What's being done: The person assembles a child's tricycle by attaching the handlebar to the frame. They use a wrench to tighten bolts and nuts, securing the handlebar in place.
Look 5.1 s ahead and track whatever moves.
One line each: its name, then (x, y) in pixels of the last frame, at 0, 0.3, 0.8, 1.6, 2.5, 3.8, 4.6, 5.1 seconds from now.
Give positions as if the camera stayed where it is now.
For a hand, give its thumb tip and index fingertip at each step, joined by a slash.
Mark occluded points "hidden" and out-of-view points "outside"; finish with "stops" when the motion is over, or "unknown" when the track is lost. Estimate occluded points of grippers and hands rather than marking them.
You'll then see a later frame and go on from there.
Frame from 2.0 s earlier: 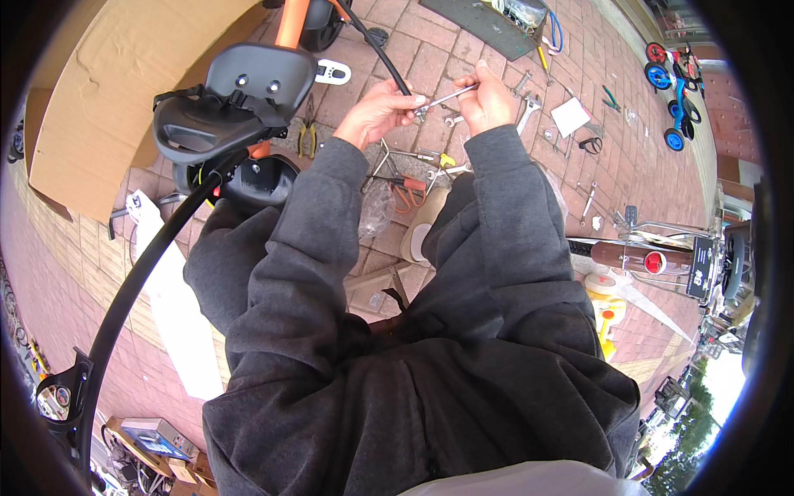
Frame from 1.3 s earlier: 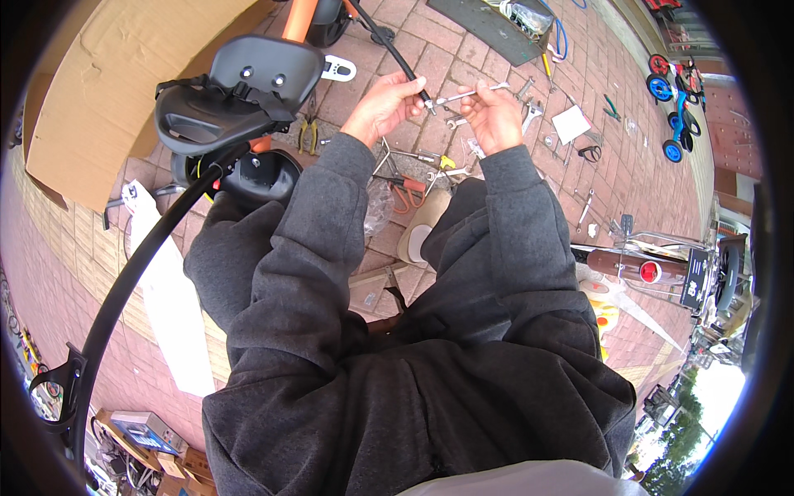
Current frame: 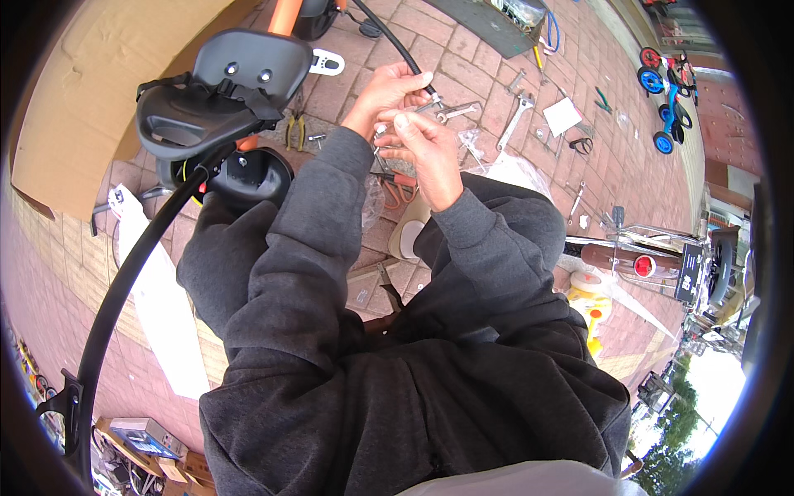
silver open-ended wrench: (411, 114) (426, 120) (477, 91) (437, 118) (354, 81) (345, 89) stops
thin black steering rod: (392, 37) (395, 37) (395, 33) (392, 35) (333, 35) (329, 46) stops
left hand: (428, 74)/(425, 79) (429, 71)/(425, 76) (431, 66)/(428, 72) (429, 69)/(424, 74) (348, 101)/(354, 101) (340, 127)/(326, 129) (337, 123)/(326, 124) (331, 129)/(332, 133)
right hand: (396, 121)/(385, 115) (405, 144)/(419, 140) (509, 86)/(512, 83) (417, 141)/(427, 133) (341, 83)/(342, 90) (328, 95)/(331, 97) stops

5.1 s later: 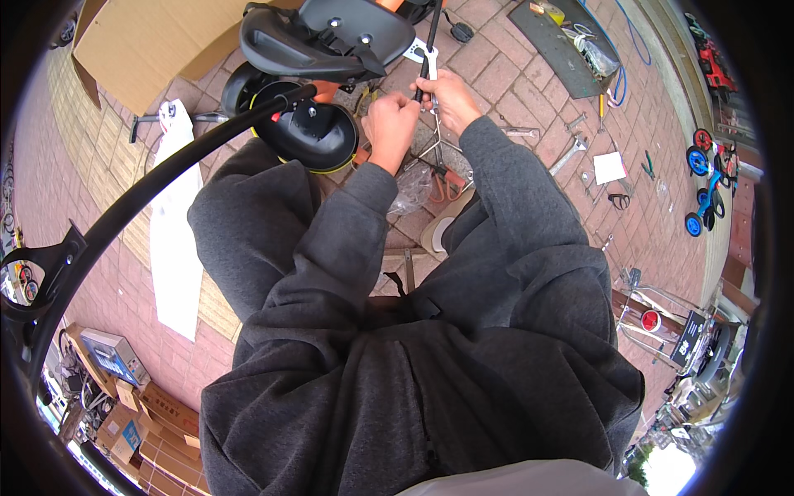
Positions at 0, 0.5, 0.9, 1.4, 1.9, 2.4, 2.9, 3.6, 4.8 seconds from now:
silver open-ended wrench: (433, 77) (431, 77) (432, 78) (433, 80) (432, 79) (436, 78) (435, 80) (432, 82) (439, 110)
left hand: (411, 105)/(409, 110) (413, 103)/(407, 109) (411, 105)/(408, 115) (412, 104)/(408, 110) (414, 107)/(404, 106) (414, 97)/(429, 106) (419, 99)/(419, 106) (424, 109)/(412, 108) (412, 107)/(404, 105)
right hand: (417, 79)/(418, 80) (415, 80)/(417, 79) (417, 79)/(417, 80) (417, 81)/(417, 81) (417, 79)/(423, 81) (420, 77)/(420, 79) (419, 79)/(420, 79) (417, 78)/(412, 79) (439, 118)/(440, 115)

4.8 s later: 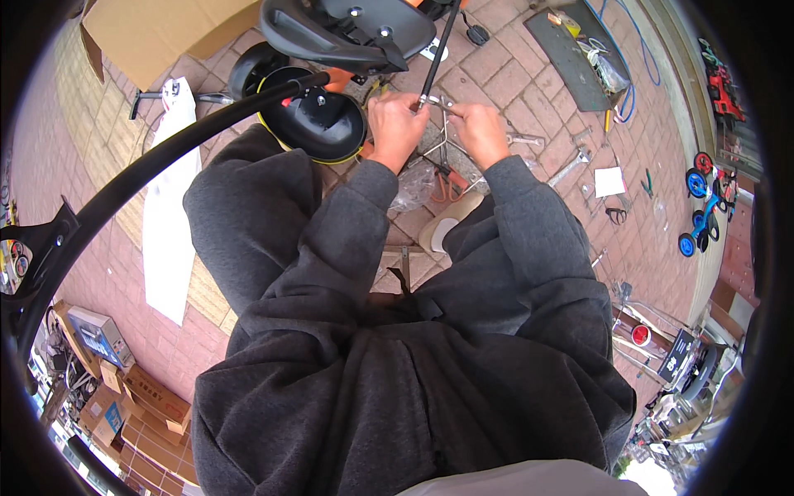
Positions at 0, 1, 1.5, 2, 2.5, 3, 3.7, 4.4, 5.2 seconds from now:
silver open-ended wrench: (452, 110) (453, 108) (457, 94) (442, 82) (497, 104) (502, 111) (499, 98) (497, 71) (519, 89)
thin black steering rod: (442, 45) (448, 45) (449, 47) (459, 33) (466, 47) (469, 47) (470, 37) (466, 28) (439, 42)
left hand: (426, 105)/(417, 102) (434, 110)/(428, 107) (433, 113)/(424, 113) (444, 115)/(437, 118) (461, 111)/(452, 112) (468, 111)/(456, 110) (467, 93)/(461, 93) (461, 89)/(452, 92) (417, 112)/(415, 95)
right hand: (451, 118)/(452, 116) (452, 114)/(451, 111) (469, 91)/(461, 81) (433, 67)/(438, 64) (533, 106)/(531, 106) (528, 118)/(527, 118) (529, 104)/(523, 103) (523, 62)/(519, 63) (536, 62)/(532, 56)

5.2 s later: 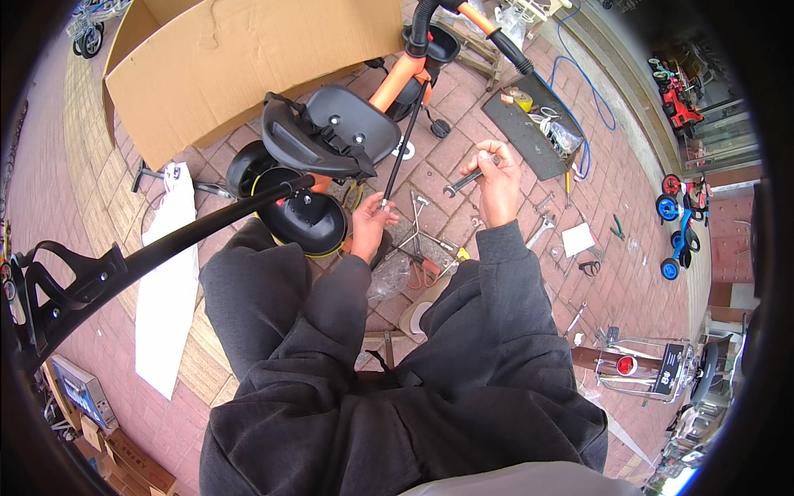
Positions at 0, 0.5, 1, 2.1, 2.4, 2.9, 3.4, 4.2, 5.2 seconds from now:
silver open-ended wrench: (469, 179) hidden hidden hidden hidden hidden hidden hidden (411, 238)
thin black steering rod: (404, 143) (402, 141) (360, 182) hidden hidden hidden hidden hidden (414, 139)
left hand: (389, 209)/(386, 193) (376, 208)/(375, 193) (356, 194)/(352, 189) (343, 189)/(338, 179) (344, 189)/(345, 181) (344, 184)/(342, 179) (345, 212)/(340, 202) (351, 223)/(346, 214) (402, 173)/(403, 183)
right hand: (481, 151)/(477, 147) (518, 67)/(537, 45) (509, 56)/(525, 46) (486, 182)/(487, 171) (483, 179)/(484, 167) (407, 178)/(404, 170) (368, 164)/(364, 157) (364, 162)/(359, 152) (406, 182)/(391, 194)

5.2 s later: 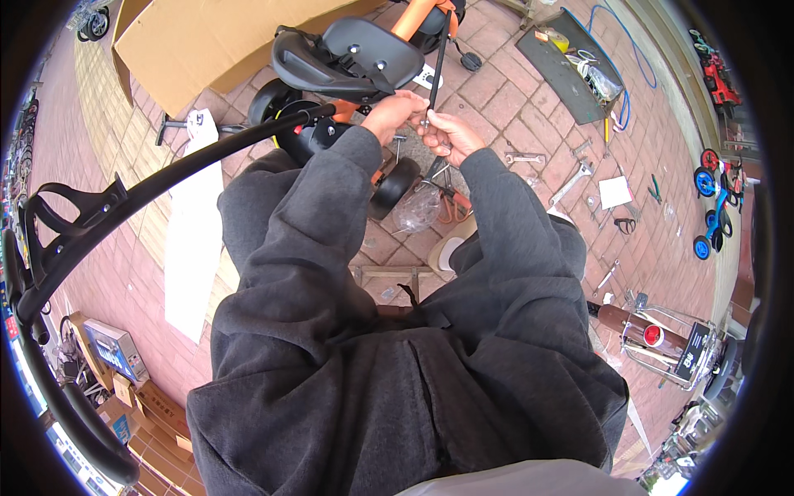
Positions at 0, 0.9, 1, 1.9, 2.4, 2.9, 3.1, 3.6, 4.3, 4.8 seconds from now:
silver open-ended wrench: (438, 166) (434, 164) (434, 164) (460, 135) (464, 152) (460, 152) (454, 144) (457, 135) (449, 152) (429, 148)
left hand: (428, 99)/(429, 109) (439, 93)/(445, 97) (440, 93)/(445, 97) (429, 94)/(435, 103) (426, 101)/(433, 109) (429, 109)/(430, 117) (425, 120)/(422, 125) (424, 123)/(423, 124) (429, 124)/(424, 122) (430, 119)/(430, 117)
right hand: (432, 107)/(417, 120) (428, 112)/(427, 120) (428, 112)/(428, 120) (487, 76)/(472, 85) (446, 124)/(447, 125) (445, 144)/(442, 150) (443, 136)/(441, 143) (445, 130)/(447, 137) (435, 140)/(433, 146) (419, 157)/(420, 155)

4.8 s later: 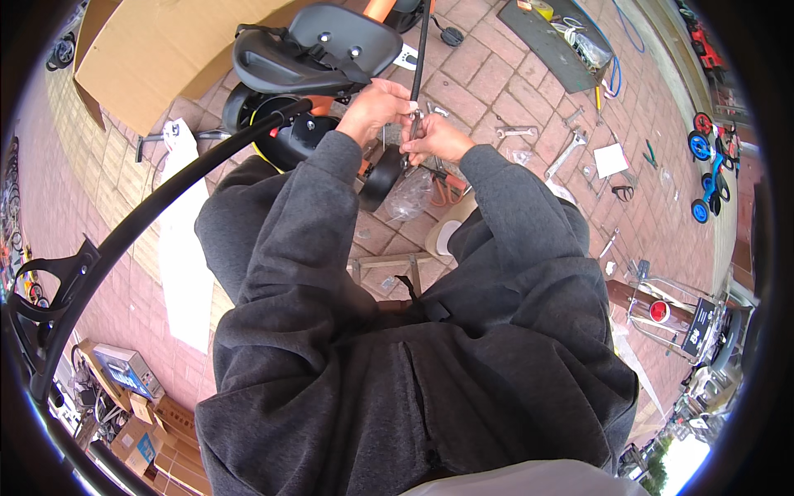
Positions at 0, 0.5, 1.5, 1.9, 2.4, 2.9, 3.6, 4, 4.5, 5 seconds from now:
silver open-ended wrench: (416, 134) (440, 109) (443, 117) (448, 132) (452, 123) (442, 121) (438, 121) (440, 119) (425, 111) hidden
thin black steering rod: (422, 50) (424, 45) (432, 46) (432, 43) (434, 38) (431, 32) (430, 29) (430, 29) (411, 52) (357, 109)
left hand: (414, 104)/(413, 101) (421, 99)/(418, 98) (431, 103)/(430, 99) (431, 99)/(431, 95) (431, 89)/(431, 85) (427, 77)/(431, 75) (430, 74)/(435, 73) (430, 75)/(438, 75) (401, 115)/(400, 113) (361, 124)/(361, 120)
right hand: (405, 144)/(407, 141) (449, 105)/(450, 104) (433, 123)/(430, 119) (444, 99)/(437, 120) (440, 95)/(436, 99) (439, 83)/(429, 85) (440, 87)/(428, 82) (446, 78)/(431, 78) (396, 96)/(410, 99) (364, 102)/(365, 99)

